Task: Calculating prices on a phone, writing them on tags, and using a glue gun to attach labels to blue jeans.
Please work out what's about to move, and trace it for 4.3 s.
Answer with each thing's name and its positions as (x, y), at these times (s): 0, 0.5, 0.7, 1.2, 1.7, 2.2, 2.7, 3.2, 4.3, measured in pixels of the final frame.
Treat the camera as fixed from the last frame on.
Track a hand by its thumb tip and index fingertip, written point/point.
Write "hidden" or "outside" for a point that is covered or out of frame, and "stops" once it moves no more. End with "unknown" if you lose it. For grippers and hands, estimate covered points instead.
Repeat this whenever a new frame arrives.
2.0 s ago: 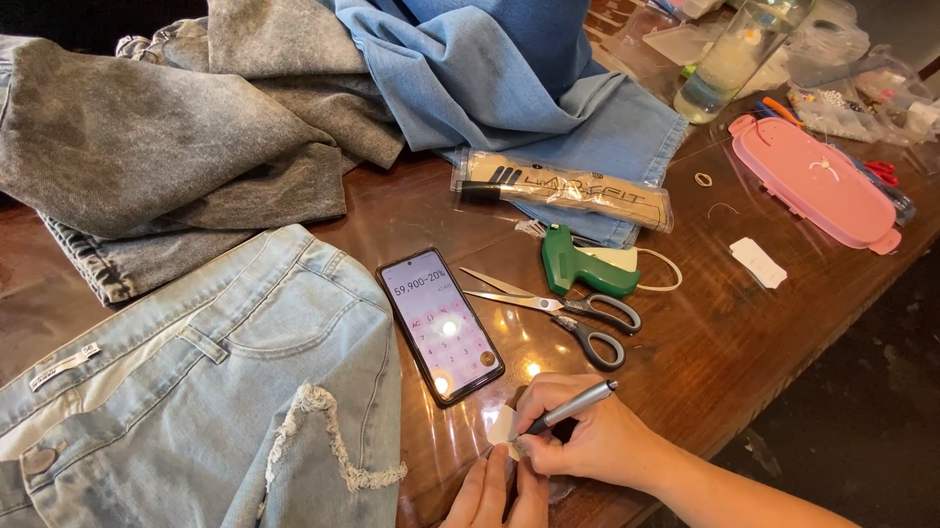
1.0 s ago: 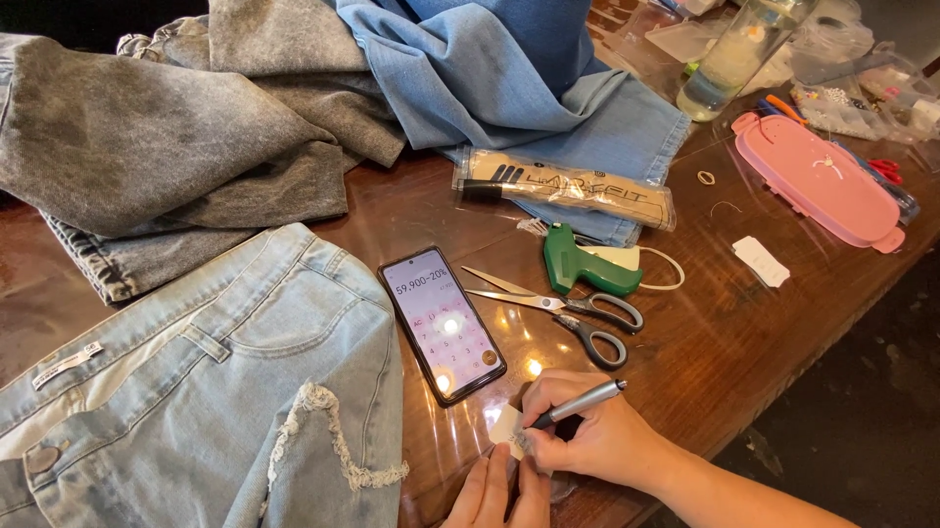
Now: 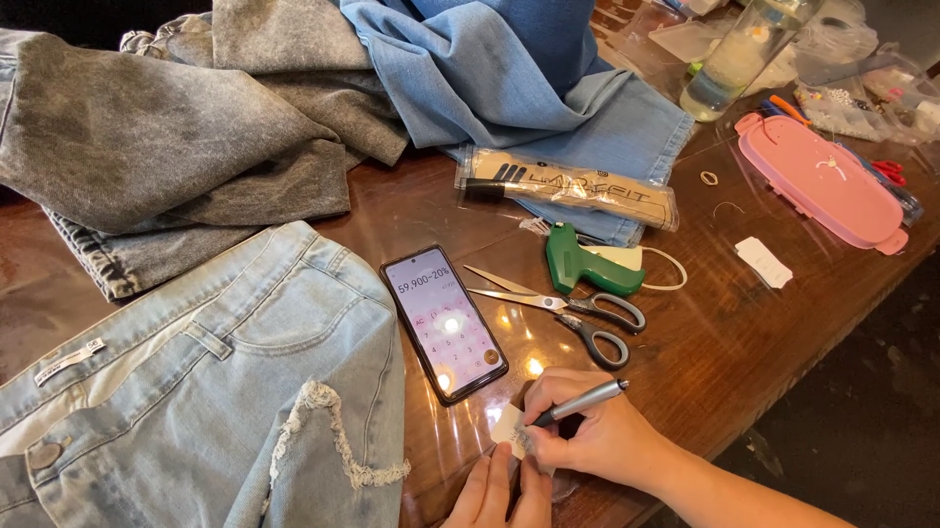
silver and black pen: (580, 402) (580, 400) (591, 396) (579, 399) (577, 397) (580, 387) (583, 357) stops
white printed price tag: (513, 430) (514, 431) (522, 435) (520, 436) (522, 436) (524, 439) (522, 439) (524, 444) (454, 440)
left hand: (550, 474)/(548, 467) (550, 477)/(549, 470) (549, 479)/(536, 472) (546, 480)/(537, 472) (549, 476)/(550, 470) (549, 482)/(548, 476) (531, 489)/(541, 482) (521, 498)/(531, 473) (465, 458)/(470, 401)
right hand: (530, 432)/(529, 430) (530, 430)/(531, 429) (532, 422)/(538, 416) (530, 425)/(530, 421) (528, 425)/(529, 420) (535, 418)/(534, 411) (602, 409)/(600, 378) (532, 432)/(527, 417) (598, 283)/(595, 261)

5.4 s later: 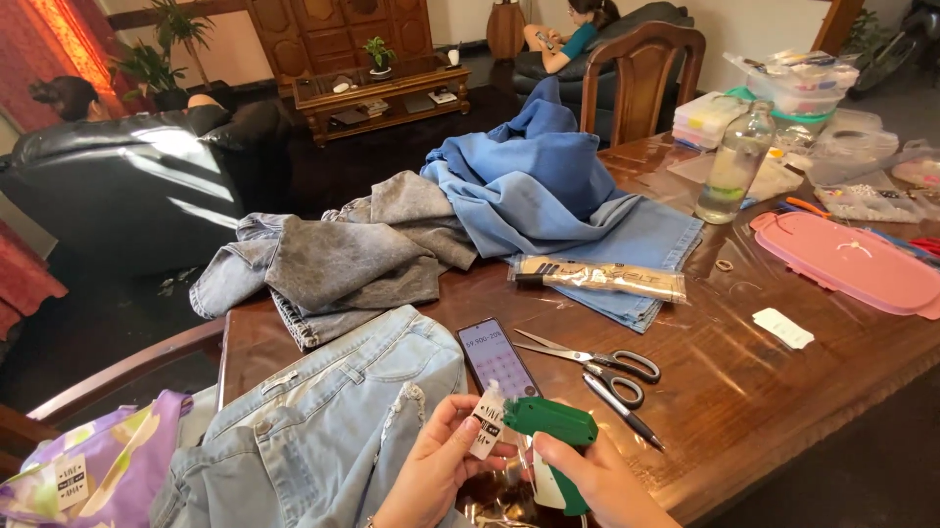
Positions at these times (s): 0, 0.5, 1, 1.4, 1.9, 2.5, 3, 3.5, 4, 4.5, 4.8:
white printed price tag: (488, 422) (484, 428) (493, 429) (616, 391) (694, 383) (610, 426) (385, 462) (359, 458) (323, 449) hidden hidden
green tagging gun: (555, 428) (555, 432) (563, 437) (684, 420) (741, 424) (662, 411) (442, 425) (408, 430) (380, 491) stops
light blue jeans with star patches: (331, 440) (331, 440) (331, 440) (331, 440) (331, 440) (331, 440) (340, 445) (324, 458) (327, 510) (327, 516) (326, 518)
left hand: (476, 418)/(485, 410) (479, 419)/(480, 422) (489, 420)/(490, 422) (608, 386)/(610, 391) (688, 388)/(688, 390) (493, 415)/(498, 399) (274, 384)/(284, 358) (297, 369)/(283, 376) (307, 425)/(339, 408) (319, 444)/(329, 442) (321, 441)/(322, 448)
right hand: (538, 435)/(533, 407) (536, 438)/(527, 422) (548, 444)/(539, 428) (669, 424)/(644, 416) (722, 426)/(715, 381) (627, 405)/(617, 391) (421, 477)/(392, 422) (396, 471)/(364, 427) (374, 495)/(333, 446) (360, 509)/(337, 448) (363, 491)/(337, 443)

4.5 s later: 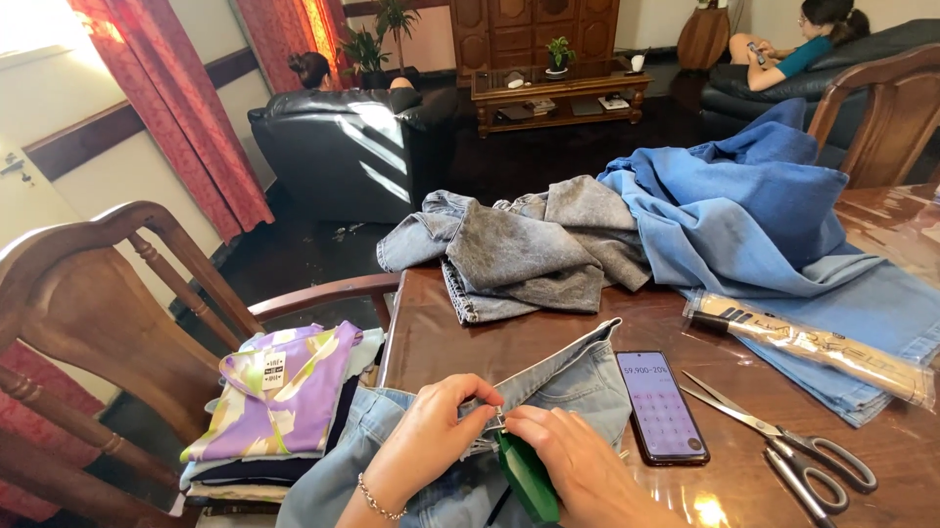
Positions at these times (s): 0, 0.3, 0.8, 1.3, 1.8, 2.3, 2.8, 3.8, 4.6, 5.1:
green tagging gun: (527, 475) (527, 473) (526, 465) (524, 466) (524, 465) (530, 457) (538, 444) (546, 456) outside outside
light blue jeans with star patches: (473, 477) (472, 477) (472, 477) (470, 479) (472, 480) (475, 477) (478, 476) (476, 472) (536, 400) (511, 426)
left hand: (488, 411)/(495, 412) (490, 409)/(489, 416) (491, 412)/(491, 419) (493, 415)/(495, 421) (496, 414)/(496, 426) (487, 420)/(501, 417) (480, 404)/(503, 410) (463, 395)/(484, 394) (452, 383)/(465, 380) (463, 382)/(468, 375)
right hand: (515, 485)/(506, 421) (519, 469)/(507, 417) (526, 459)/(513, 412) (529, 452)/(514, 413) (535, 443)/(515, 412) (538, 438)/(535, 426) (539, 422)/(553, 435) (569, 442)/(558, 435) outside (909, 469)/outside

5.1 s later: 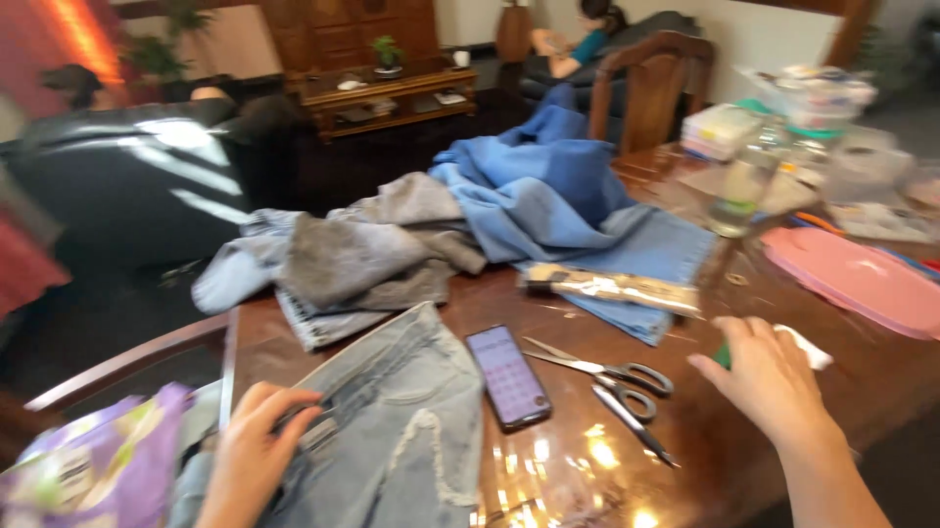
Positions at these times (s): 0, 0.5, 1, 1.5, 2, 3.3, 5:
white printed price tag: hidden (312, 427) (312, 373) hidden hidden hidden hidden
light blue jeans with star patches: (374, 440) (336, 497) (353, 482) (345, 475) (349, 472) outside hidden
left hand: (315, 410)/(321, 401) (300, 413)/(311, 395) (314, 435)/(289, 418) (263, 431)/(258, 410) (208, 476)/(208, 524) outside unknown
right hand: (691, 365)/(711, 333) (329, 449)/(336, 409) (315, 371)/(305, 350) (321, 373)/(329, 371) (395, 362)/(409, 320) (537, 435)/(533, 422) unknown

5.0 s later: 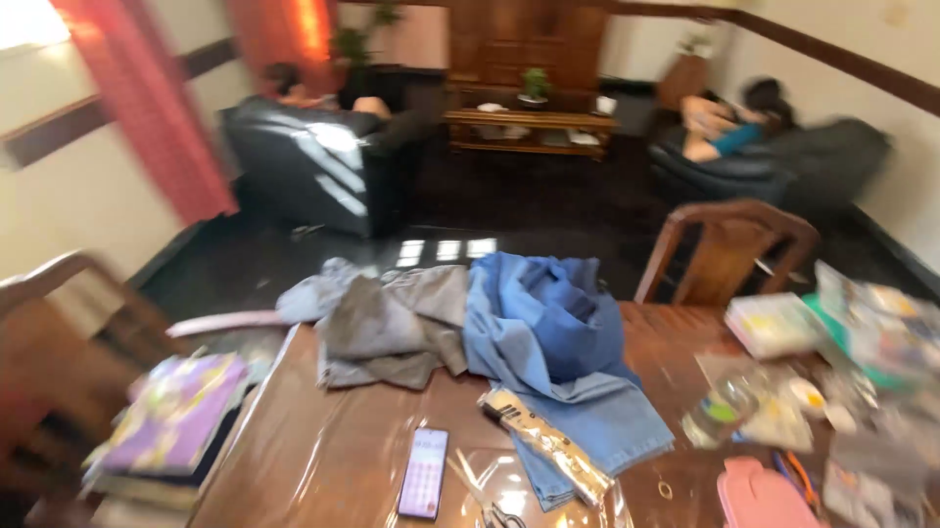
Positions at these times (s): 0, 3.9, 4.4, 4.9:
scissors with black and grey handles: (486, 507) (533, 503) (659, 521) outside

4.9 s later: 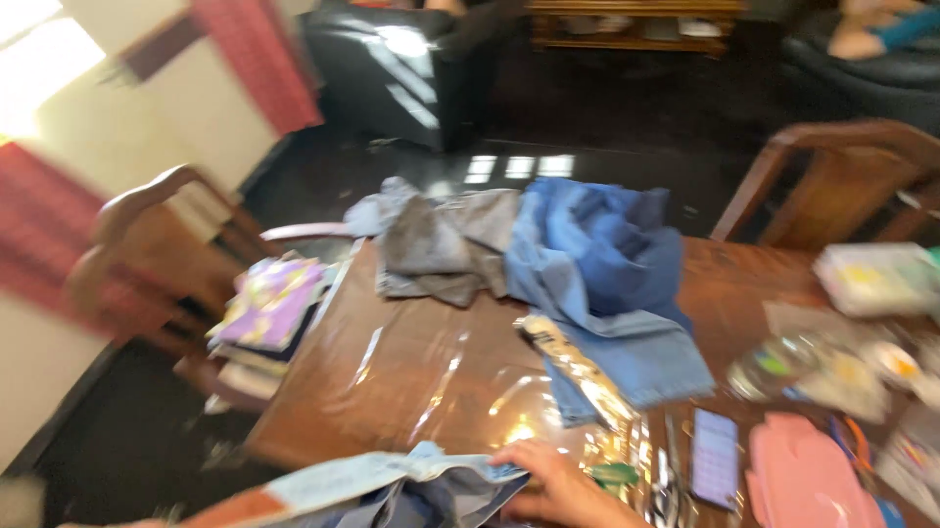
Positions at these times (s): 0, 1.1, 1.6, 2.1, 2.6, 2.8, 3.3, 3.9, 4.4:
white printed price tag: hidden (135, 428) (56, 377) hidden hidden hidden hidden hidden hidden
light blue jeans with star patches: (389, 494) outside outside outside outside outside outside outside (252, 412)
left hand: (65, 507)/(92, 480) outside outside outside outside outside outside outside outside
right hand: (505, 514)/(491, 469) (354, 319)/(326, 284) (316, 249)/(325, 239) (329, 266)/(334, 229) (253, 314)/(189, 226) (301, 463)/(257, 485) outside outside (284, 176)/(279, 170)

